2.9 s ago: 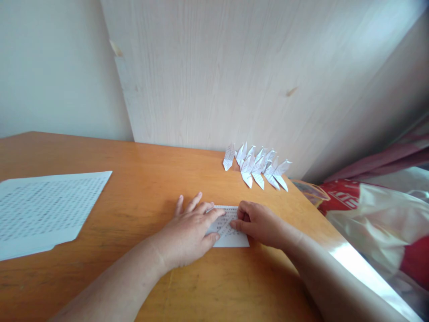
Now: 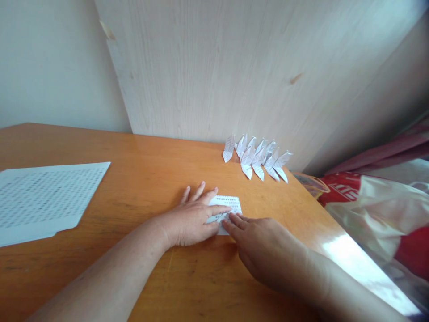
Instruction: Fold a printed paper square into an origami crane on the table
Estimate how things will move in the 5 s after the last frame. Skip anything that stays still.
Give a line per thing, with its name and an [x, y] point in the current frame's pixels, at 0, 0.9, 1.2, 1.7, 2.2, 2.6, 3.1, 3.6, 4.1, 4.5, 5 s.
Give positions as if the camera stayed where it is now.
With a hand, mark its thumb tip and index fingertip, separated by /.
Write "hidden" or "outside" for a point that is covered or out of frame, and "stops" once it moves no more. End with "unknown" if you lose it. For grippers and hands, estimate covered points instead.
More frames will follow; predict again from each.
right hand: [241, 244]/[223, 230] [243, 246]/[222, 230] [242, 245]/[223, 232] [240, 244]/[222, 231] [241, 246]/[221, 230] [236, 240]/[226, 238] [233, 243]/[225, 237] [234, 247]/[218, 232] [228, 248]/[218, 236] [225, 251]/[216, 239] [224, 250]/[214, 238]

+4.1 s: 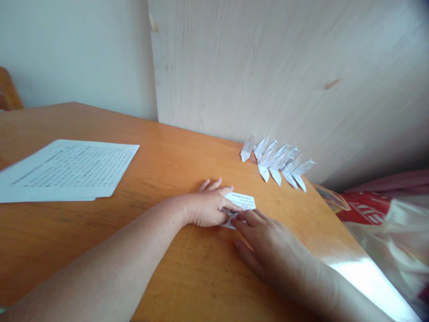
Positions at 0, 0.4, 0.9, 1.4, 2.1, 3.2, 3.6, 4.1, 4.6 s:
left hand: [232, 219]/[244, 214] [226, 217]/[244, 213] [228, 219]/[243, 214] [228, 218]/[243, 214] [234, 217]/[243, 214] [225, 222]/[243, 210] [225, 224]/[240, 210] [221, 227]/[235, 197] [212, 225]/[230, 200]
right hand: [241, 241]/[232, 228] [238, 244]/[230, 231] [237, 243]/[228, 229] [238, 245]/[228, 232] [250, 234]/[237, 230] [248, 218]/[246, 215] [243, 219]/[244, 216] [239, 220]/[243, 217] [233, 222]/[243, 217]

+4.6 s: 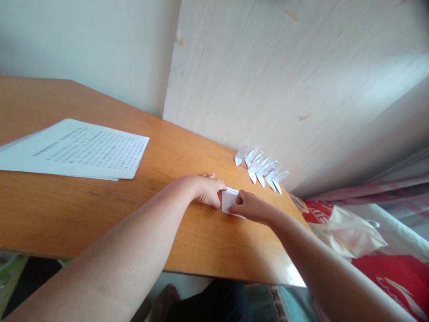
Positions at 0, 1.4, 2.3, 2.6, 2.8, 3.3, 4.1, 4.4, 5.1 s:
left hand: [217, 210]/[229, 194] [230, 211]/[233, 195] [224, 208]/[237, 205] [225, 210]/[236, 205] [225, 210]/[235, 205] [225, 209]/[236, 206] [225, 209]/[235, 205] [225, 209]/[236, 206] [227, 192]/[235, 186]
right hand: [231, 210]/[238, 207] [231, 211]/[236, 207] [242, 209]/[248, 207] [247, 208]/[249, 207] [250, 208]/[249, 207] [252, 208]/[248, 206] [246, 206]/[248, 204] [242, 201]/[248, 203] [249, 192]/[252, 198]

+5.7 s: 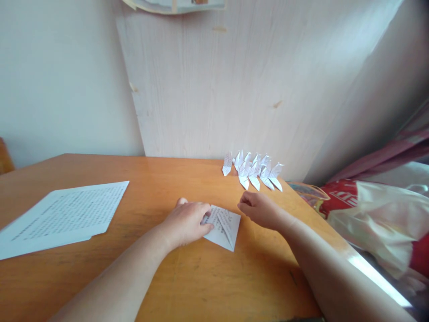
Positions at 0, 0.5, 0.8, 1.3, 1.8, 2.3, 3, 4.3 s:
left hand: [213, 226]/[210, 221] [199, 219]/[217, 211] [199, 224]/[217, 218] [199, 229]/[214, 220] [204, 235]/[217, 223] [206, 237]/[212, 236] [214, 226]/[211, 231] [212, 223]/[212, 223]
right hand: [242, 206]/[245, 210] [238, 215]/[227, 209] [236, 217]/[222, 202] [223, 250]/[213, 228] [226, 240]/[220, 232] [234, 221]/[228, 221] [245, 223]/[239, 227] [246, 228]/[244, 233]

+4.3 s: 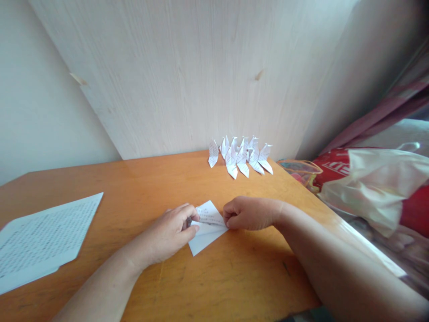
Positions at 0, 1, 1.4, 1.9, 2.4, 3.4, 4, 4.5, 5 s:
left hand: [196, 225]/[197, 225] [194, 228]/[197, 226] [195, 227]/[197, 225] [195, 227]/[197, 223] [196, 230]/[191, 231] stops
right hand: [234, 225]/[233, 230] [230, 226]/[232, 230] [227, 228]/[231, 228] [226, 227]/[231, 227] [228, 230]/[231, 228] [235, 224]/[232, 229] [230, 229]/[232, 229] stops

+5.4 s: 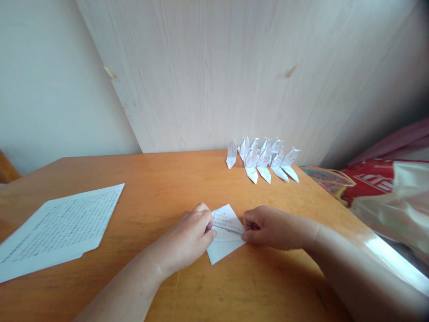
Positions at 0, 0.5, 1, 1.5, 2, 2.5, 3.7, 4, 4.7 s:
left hand: [213, 230]/[209, 234] [212, 231]/[212, 224] [212, 231]/[214, 236] [212, 231]/[232, 229] [211, 232]/[241, 238] [214, 232]/[236, 238] stops
right hand: [249, 238]/[253, 238] [249, 238]/[254, 238] [249, 238]/[253, 238] [251, 237]/[254, 238] [252, 237]/[254, 239] [250, 236]/[239, 230] [254, 233]/[246, 235] [255, 260]/[245, 258] [235, 260]/[231, 259]

